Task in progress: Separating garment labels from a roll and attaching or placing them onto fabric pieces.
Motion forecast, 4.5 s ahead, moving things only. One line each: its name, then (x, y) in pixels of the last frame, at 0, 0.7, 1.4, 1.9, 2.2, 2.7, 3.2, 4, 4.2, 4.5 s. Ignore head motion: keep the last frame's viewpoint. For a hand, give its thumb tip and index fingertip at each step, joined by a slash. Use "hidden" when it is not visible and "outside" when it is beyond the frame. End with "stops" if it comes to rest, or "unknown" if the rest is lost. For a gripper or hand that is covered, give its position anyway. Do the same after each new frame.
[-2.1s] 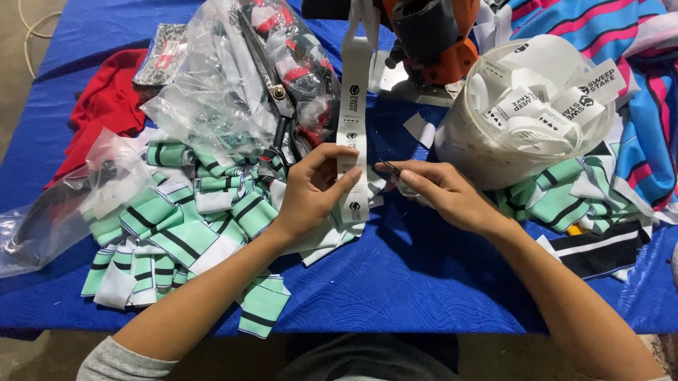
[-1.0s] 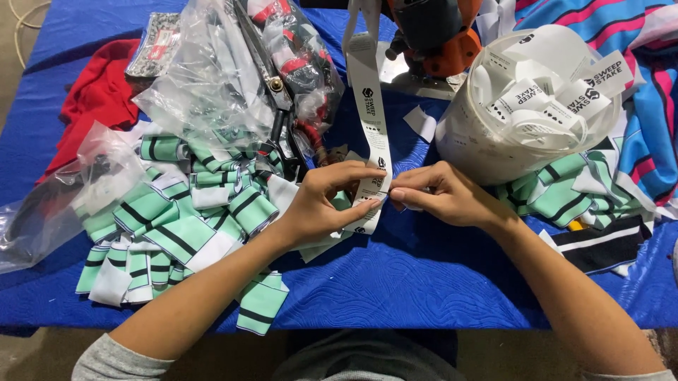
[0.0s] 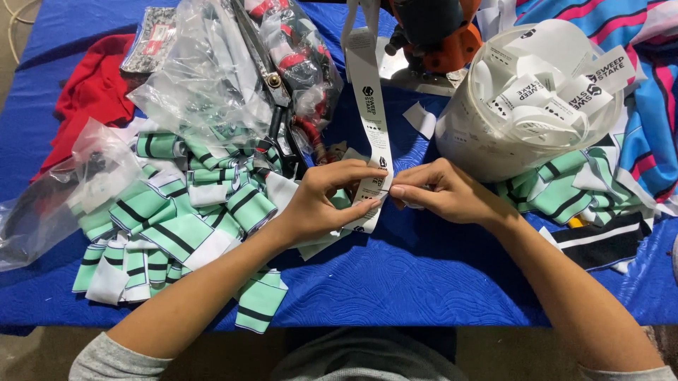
right hand: (392, 193)/(375, 189) (390, 193)/(374, 196) (388, 194)/(386, 211) (386, 193)/(390, 213) (383, 194)/(392, 215) (379, 193)/(393, 216) stops

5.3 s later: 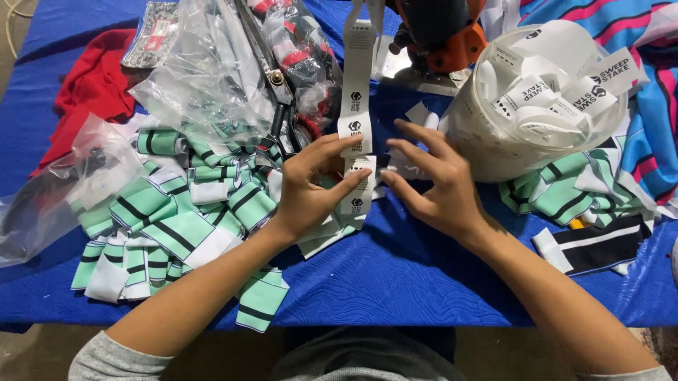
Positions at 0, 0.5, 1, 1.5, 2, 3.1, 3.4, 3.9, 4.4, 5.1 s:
long white printed label ribbon: (355, 106) (362, 110) (370, 103) (379, 113) (382, 126) (361, 115) (353, 114) (374, 119) (375, 120) (375, 134)
thread snips wrapped in white cloth: (403, 164) (403, 164) (403, 164) (403, 164) (403, 164) (395, 166) (389, 170) (410, 173) (411, 182) (415, 178)
short cut white label strip: (358, 193) (368, 191) (413, 169) (566, 118) (539, 102) hidden hidden hidden hidden hidden
left hand: (363, 174)/(358, 138) (364, 167)/(368, 152) (360, 162)/(372, 155) (385, 189)/(377, 137) (391, 218)/(394, 164) (387, 186)/(386, 174) (389, 194)/(386, 181) (389, 212)/(385, 175) (378, 180)/(368, 144) (380, 200)/(363, 159)
right hand: (383, 172)/(388, 142) (381, 182)/(376, 177) (429, 178)/(429, 178) (550, 129)/(548, 115) (562, 127)/(539, 121) (415, 151)/(392, 147) (393, 165)/(379, 152) (386, 179)/(386, 173) (385, 195)/(393, 200) (390, 185)/(386, 186)

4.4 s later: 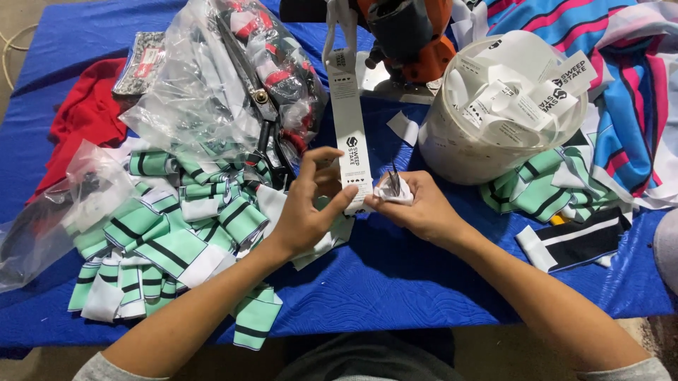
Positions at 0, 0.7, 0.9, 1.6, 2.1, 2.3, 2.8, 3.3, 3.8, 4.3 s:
long white printed label ribbon: (351, 132) (351, 145) (355, 146) (341, 138) (349, 150) (353, 151) (346, 152) stops
thread snips wrapped in white cloth: (394, 188) (397, 184) (398, 188) (395, 193) (398, 190) (402, 184) (388, 203) (386, 183) (401, 189) (399, 190)
left hand: (357, 189)/(346, 155) (361, 207)/(342, 169) (361, 212)/(352, 173) (343, 184)/(328, 148) (355, 194)/(337, 153) (363, 208)/(347, 166) (349, 181)/(336, 151) (345, 179)/(343, 157) (346, 202)/(352, 174) (354, 194)/(356, 170)
right hand: (367, 202)/(375, 207) (372, 192)/(368, 194) (370, 197)/(375, 201) (368, 207)/(370, 208) (370, 199)/(369, 199) (371, 190)/(370, 191) (362, 219)/(364, 215) (385, 171)/(367, 189) (395, 175)/(370, 183) (391, 177)/(370, 189)

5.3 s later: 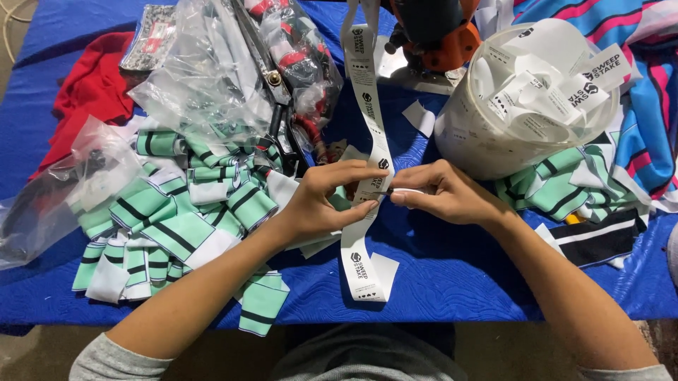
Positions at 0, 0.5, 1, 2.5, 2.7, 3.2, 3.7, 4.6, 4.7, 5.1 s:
right hand: (390, 201)/(375, 191) (391, 199)/(377, 193) (388, 199)/(377, 200) (389, 197)/(377, 198) (388, 197)/(376, 198) (389, 196)/(375, 197) (385, 197)/(376, 202) (382, 196)/(381, 209) (382, 197)/(381, 209) (379, 195)/(386, 213)

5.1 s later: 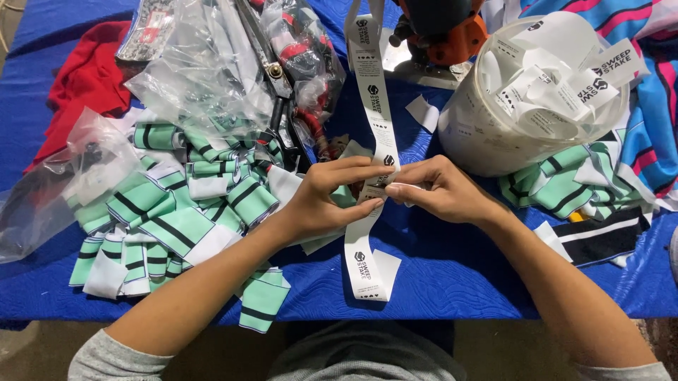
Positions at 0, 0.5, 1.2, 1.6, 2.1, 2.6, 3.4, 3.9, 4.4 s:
long white printed label ribbon: (385, 143) (385, 143) (384, 141) (357, 99) (357, 97) (361, 103) (360, 95) stops
thread snips wrapped in white cloth: (406, 189) (405, 190) (404, 189) (403, 160) (409, 160) stops
longer cut white label strip: hidden hidden hidden (361, 230) (364, 229) (372, 209) (365, 212) (356, 207) (355, 212)
left hand: (383, 203)/(394, 169) (383, 203)/(394, 168) (383, 203)/(394, 168) (370, 175)/(367, 129) (373, 181)/(368, 135) (386, 193)/(385, 191) (385, 192)/(382, 165) (378, 178)/(375, 164) (374, 176)/(376, 172)
right hand: (383, 192)/(389, 209) (383, 192)/(391, 211) (383, 193)/(392, 210) (390, 165)/(386, 143) (376, 183)/(380, 179) (409, 146)/(411, 148) (391, 172)/(398, 175) (392, 163)/(388, 153) (365, 195)/(371, 171)

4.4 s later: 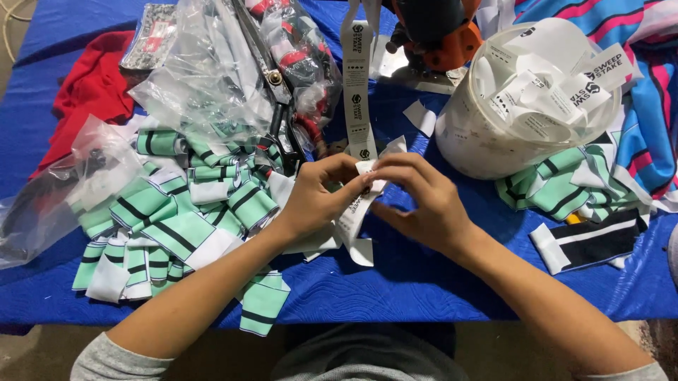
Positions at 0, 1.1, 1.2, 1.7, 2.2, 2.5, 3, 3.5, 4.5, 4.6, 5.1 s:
longer cut white label strip: (354, 215) (569, 193) (660, 169) (603, 106) (591, 81) (573, 94) (552, 98) (552, 98) (560, 87) (553, 85) (543, 102)
left hand: (373, 179)/(375, 175) (384, 192)/(389, 172) (397, 199)/(403, 176) (551, 112)/(562, 75) (575, 37)/(595, 23) (573, 86)/(519, 105) (551, 132)/(484, 146) (525, 124)/(538, 104) (541, 119)/(555, 82) (544, 135)/(545, 102) (558, 134)/(495, 147)
right hand: (363, 198)/(369, 174) (599, 111)/(625, 98) outside/(676, 58) (615, 61)/(644, 45) (625, 71)/(611, 51) (590, 92)/(561, 118) (574, 89)/(555, 68) (596, 75)/(573, 70) (547, 114)/(546, 123) (540, 124)/(544, 118) (538, 128)/(555, 149)

